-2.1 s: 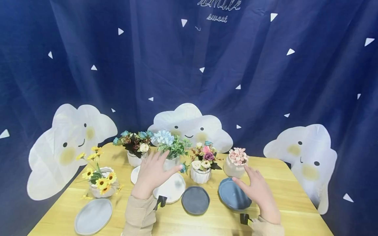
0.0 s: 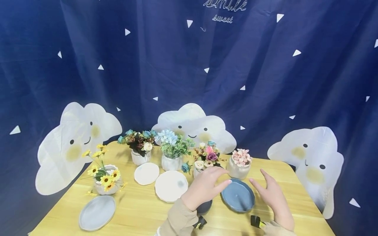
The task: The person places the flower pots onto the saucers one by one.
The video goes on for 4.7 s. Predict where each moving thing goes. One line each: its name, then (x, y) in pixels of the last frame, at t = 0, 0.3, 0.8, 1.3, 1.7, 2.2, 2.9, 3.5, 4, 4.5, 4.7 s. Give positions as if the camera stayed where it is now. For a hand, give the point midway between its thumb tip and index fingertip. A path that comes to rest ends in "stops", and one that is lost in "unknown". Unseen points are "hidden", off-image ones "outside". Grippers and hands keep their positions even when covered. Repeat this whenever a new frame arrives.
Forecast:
left hand: (230, 177) (231, 178) (230, 183) (225, 185) (222, 183) (223, 184) (224, 192) stops
right hand: (256, 175) (256, 176) (258, 176) (254, 174) (252, 168) (245, 163) (241, 162) stops

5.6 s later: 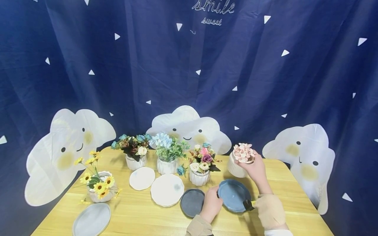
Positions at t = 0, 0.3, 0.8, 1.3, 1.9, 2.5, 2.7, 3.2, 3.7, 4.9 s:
ribbed beige pot with pale pink flowers: (241, 161) (242, 162) (247, 164) (248, 167) (247, 173) (243, 179) (242, 181) (241, 183) (237, 185) (235, 188)
right hand: (243, 157) (244, 158) (250, 160) (252, 165) (250, 169) (245, 175) (245, 176) (243, 179) (240, 182) (238, 184)

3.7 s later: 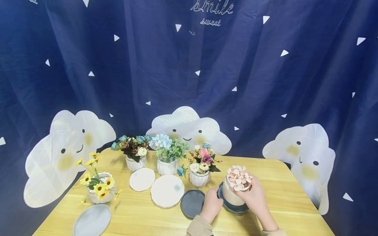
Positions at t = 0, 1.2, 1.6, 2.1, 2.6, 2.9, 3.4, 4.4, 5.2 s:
left hand: (219, 194) (220, 193) (220, 193) (220, 193) (220, 194) (219, 192) (220, 186) (209, 175) (181, 169)
right hand: (240, 182) (238, 184) (238, 185) (238, 185) (237, 185) (237, 185) (238, 184) (248, 175) (245, 174)

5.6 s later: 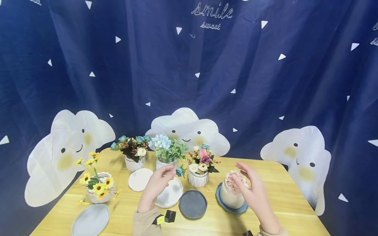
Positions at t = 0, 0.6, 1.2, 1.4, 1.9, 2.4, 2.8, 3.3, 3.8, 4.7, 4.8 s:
left hand: (173, 171) (174, 179) (178, 194) (179, 196) (178, 202) (178, 208) (180, 213) stops
right hand: (235, 170) (213, 168) (213, 170) (213, 169) (211, 171) (209, 172) (207, 173) (202, 180) (203, 181) (197, 172) (197, 171)

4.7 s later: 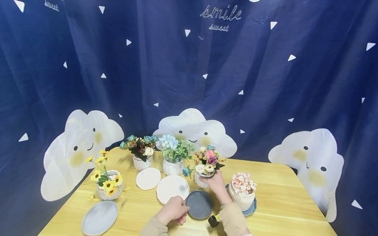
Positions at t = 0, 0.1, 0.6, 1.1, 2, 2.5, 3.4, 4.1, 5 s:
white pot with multicolored roses: (205, 172) (205, 172) (205, 172) (205, 172) (206, 170) (206, 173) (205, 182) (202, 187) (200, 193)
right hand: (204, 172) (203, 172) (203, 172) (204, 172) (205, 171) (204, 173) (201, 183) (199, 188) (195, 196)

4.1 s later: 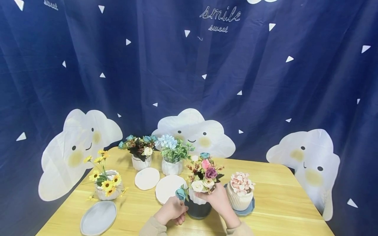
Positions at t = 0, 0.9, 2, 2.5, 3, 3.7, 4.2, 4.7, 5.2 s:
white pot with multicolored roses: (201, 186) (200, 193) (199, 196) stops
right hand: (198, 187) (194, 195) (195, 195) (196, 196) (197, 198) (200, 198) (211, 207) (212, 212) (213, 212)

